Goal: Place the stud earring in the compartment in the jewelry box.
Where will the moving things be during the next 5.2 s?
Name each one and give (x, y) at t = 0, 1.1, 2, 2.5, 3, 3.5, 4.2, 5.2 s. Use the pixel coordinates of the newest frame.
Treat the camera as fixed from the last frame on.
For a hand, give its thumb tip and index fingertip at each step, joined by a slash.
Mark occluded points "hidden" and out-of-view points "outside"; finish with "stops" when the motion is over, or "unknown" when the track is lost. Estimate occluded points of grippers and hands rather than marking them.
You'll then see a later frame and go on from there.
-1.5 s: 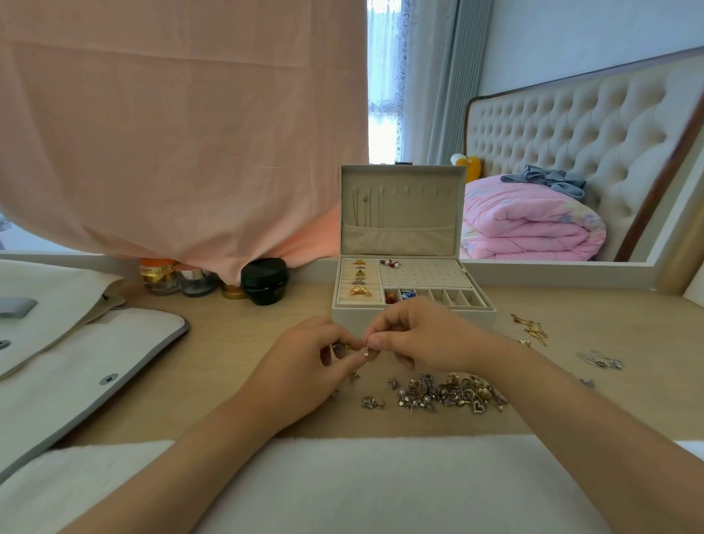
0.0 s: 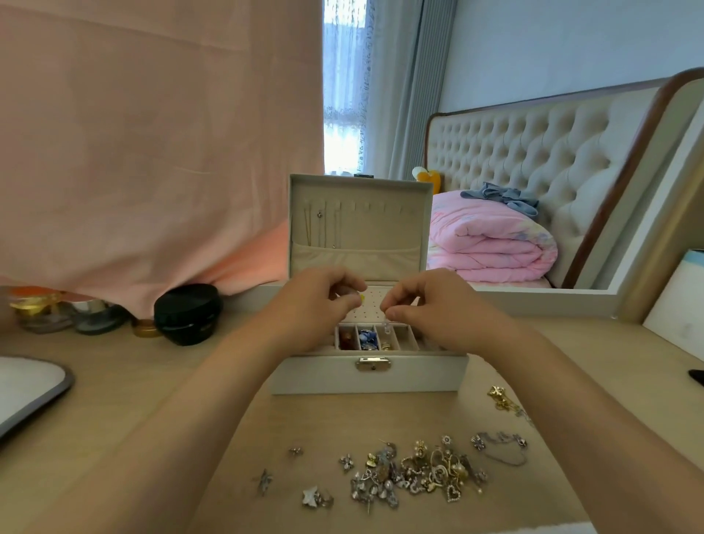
small stud earring: (387, 324) (402, 303) (379, 324) (385, 340) hidden hidden hidden hidden
silver star-shaped earring: (316, 498) (316, 498) (316, 498) (316, 498) (316, 498) (316, 498) (325, 477) hidden
silver flower-shaped earring: hidden hidden hidden hidden hidden hidden (372, 439) (416, 323)
left hand: (361, 297)/(369, 287) (388, 334)/(392, 333) (382, 348)/(374, 321) (389, 354)/(380, 327) (385, 344)/(379, 316) (329, 421)/(346, 427) (331, 481)/(329, 477) (390, 274)/(394, 288)
right hand: (386, 311)/(381, 310) (403, 292)/(402, 292) (381, 321)/(380, 318) (388, 333)/(374, 341) (385, 324)/(375, 329) (387, 431)/(360, 424) (373, 437)/(371, 434) (420, 324)/(421, 328)

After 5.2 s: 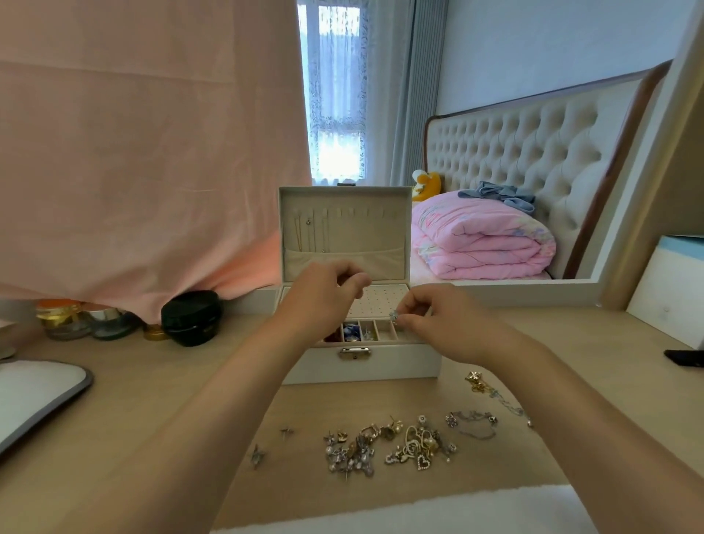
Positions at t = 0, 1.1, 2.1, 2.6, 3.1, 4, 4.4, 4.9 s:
silver star-shaped earring: hidden (385, 298) (380, 320) (377, 330) (380, 331) hidden hidden hidden
silver flower-shaped earring: (394, 316) (387, 302) (386, 327) (384, 330) (387, 333) (382, 336) stops
small silver stud earring: hidden hidden hidden hidden hidden hidden (328, 432) (311, 394)
left hand: (368, 272)/(372, 285) (386, 292)/(383, 296) (370, 324)/(376, 315) (371, 331)/(378, 326) (375, 334)/(383, 317) (338, 354)/(341, 352) (319, 431)/(329, 420) (320, 411)/(315, 387)
right hand: (397, 316)/(399, 320) (388, 310)/(386, 299) (389, 312)/(379, 316) (389, 313)/(380, 323) (398, 320)/(383, 332) (353, 365)/(345, 370) (333, 432)/(325, 428) (316, 386)/(319, 394)

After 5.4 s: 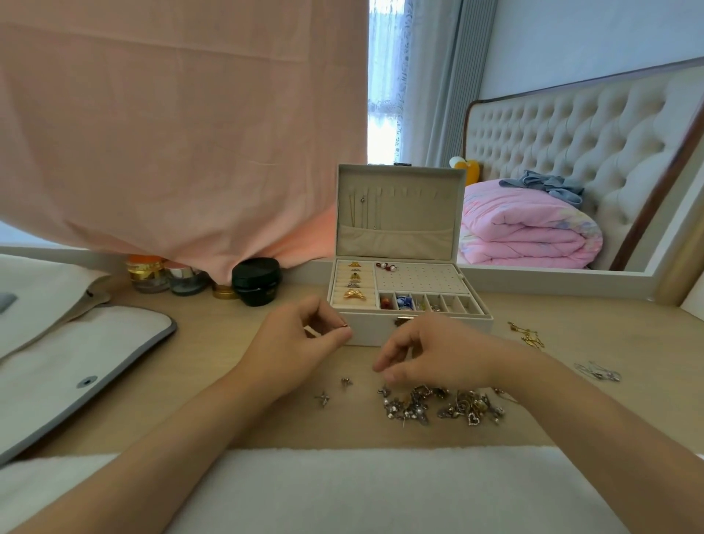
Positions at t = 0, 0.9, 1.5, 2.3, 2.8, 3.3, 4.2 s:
small silver stud earring: (377, 341) (384, 325) (393, 288) (383, 269) (380, 280) stops
left hand: (352, 332)/(346, 330) (383, 332)/(388, 326) (387, 290)/(394, 288) (374, 231)/(376, 231) (373, 231)/(374, 232) (381, 237)/(381, 245) (389, 220)/(392, 218)
right hand: (381, 376)/(374, 368) (386, 321)/(375, 329) (399, 290)/(394, 286) (382, 266)/(384, 266) (380, 272)/(382, 276) (383, 267)/(381, 260) (396, 226)/(390, 222)

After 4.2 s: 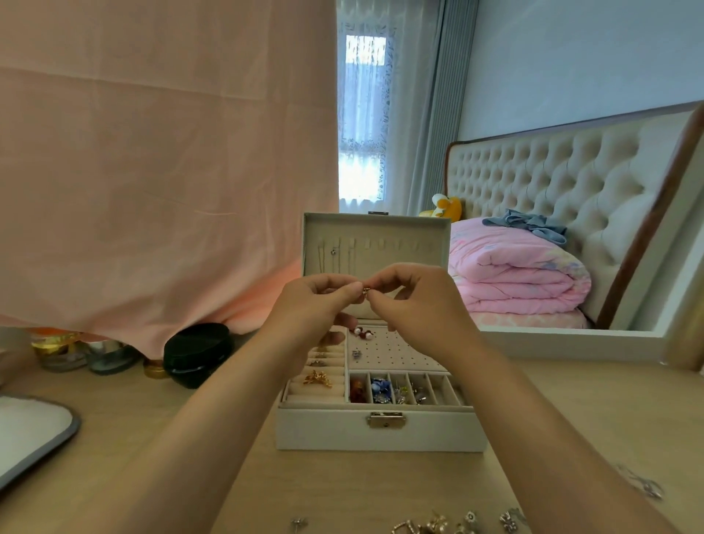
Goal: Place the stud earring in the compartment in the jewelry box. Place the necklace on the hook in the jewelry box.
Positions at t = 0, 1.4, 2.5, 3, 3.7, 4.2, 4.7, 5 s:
gold necklace with slim pendant: (541, 432) (541, 432) (541, 432) (541, 432) (542, 431) (544, 424) (547, 408) (493, 383)
left hand: (360, 284)/(365, 282) (359, 286)/(368, 291) (376, 341)/(376, 320) (452, 357)/(451, 340) (530, 406)/(527, 395) (519, 376)/(521, 378) (499, 305)/(505, 315) (420, 282)/(429, 294)
right hand: (369, 292)/(361, 288) (372, 305)/(370, 300) (383, 326)/(369, 328) (488, 365)/(478, 363) (542, 409)/(538, 412) (536, 391)/(521, 391) (513, 337)/(505, 337) (452, 321)/(446, 321)

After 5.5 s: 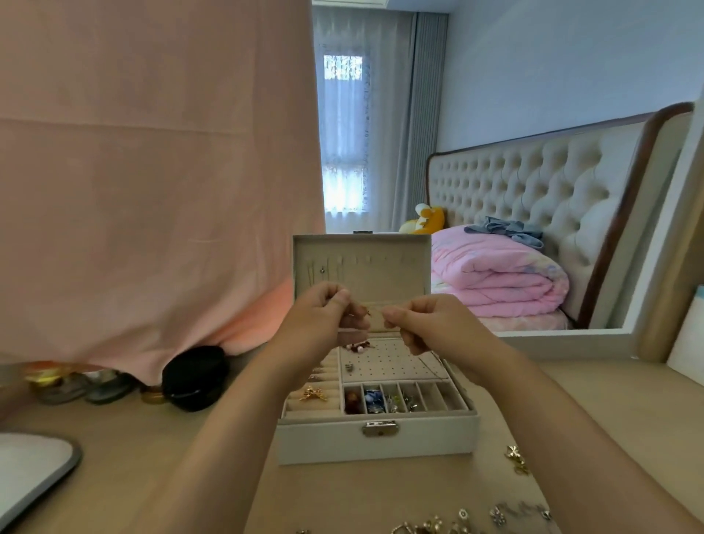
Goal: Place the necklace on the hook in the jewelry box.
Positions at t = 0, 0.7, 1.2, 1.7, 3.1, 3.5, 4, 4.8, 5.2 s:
gold necklace with slim pendant: (438, 361) (412, 366) (383, 369) (369, 312) (353, 289) (376, 304) (352, 305) (348, 278) (350, 276)
left hand: (344, 291)/(356, 303) (363, 321)/(368, 340) (346, 292)/(351, 317) (343, 262)/(342, 284) (353, 286)/(361, 299) (370, 288)/(371, 286) (362, 287)/(369, 295) (333, 318)/(345, 293) (335, 317)/(343, 299)
right hand: (382, 309)/(386, 330) (387, 296)/(392, 311) (377, 310)/(362, 324) (364, 256)/(359, 270) (348, 279)/(341, 288) (357, 270)/(354, 286) (362, 301)/(355, 313) (359, 271)/(357, 279) (351, 284)/(348, 293)

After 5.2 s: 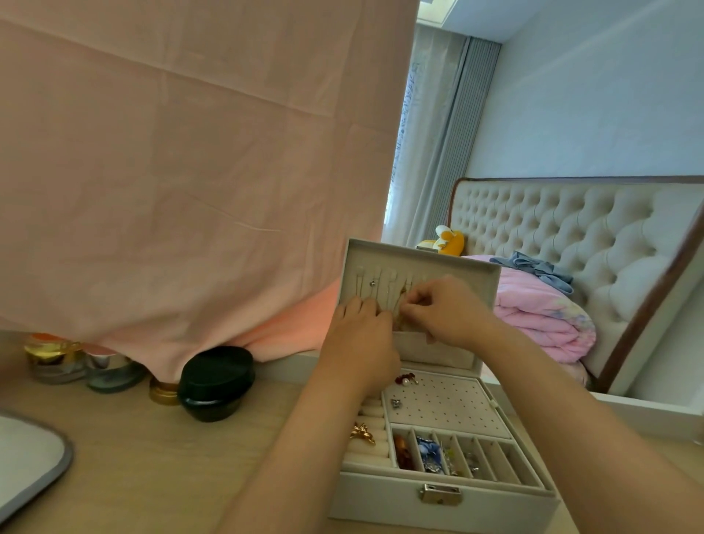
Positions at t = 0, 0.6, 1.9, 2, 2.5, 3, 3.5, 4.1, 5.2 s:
gold necklace with chunky pendant: outside outside outside outside outside (488, 446) (449, 340) (498, 408) (457, 394)
left hand: (384, 339)/(391, 319) (413, 330)/(416, 303) (621, 516)/(618, 511) (631, 498)/(633, 500) (580, 405)/(569, 408) (460, 315)/(455, 321) (378, 341)/(395, 344) (439, 400)/(444, 396) (431, 301)/(434, 323)
right hand: (405, 304)/(401, 314) (431, 334)/(414, 318) outside/(609, 526) (619, 525)/(624, 531) (605, 437)/(609, 466) (512, 335)/(517, 361) (507, 338)/(500, 348) (484, 329)/(470, 347) (483, 328)/(472, 343)

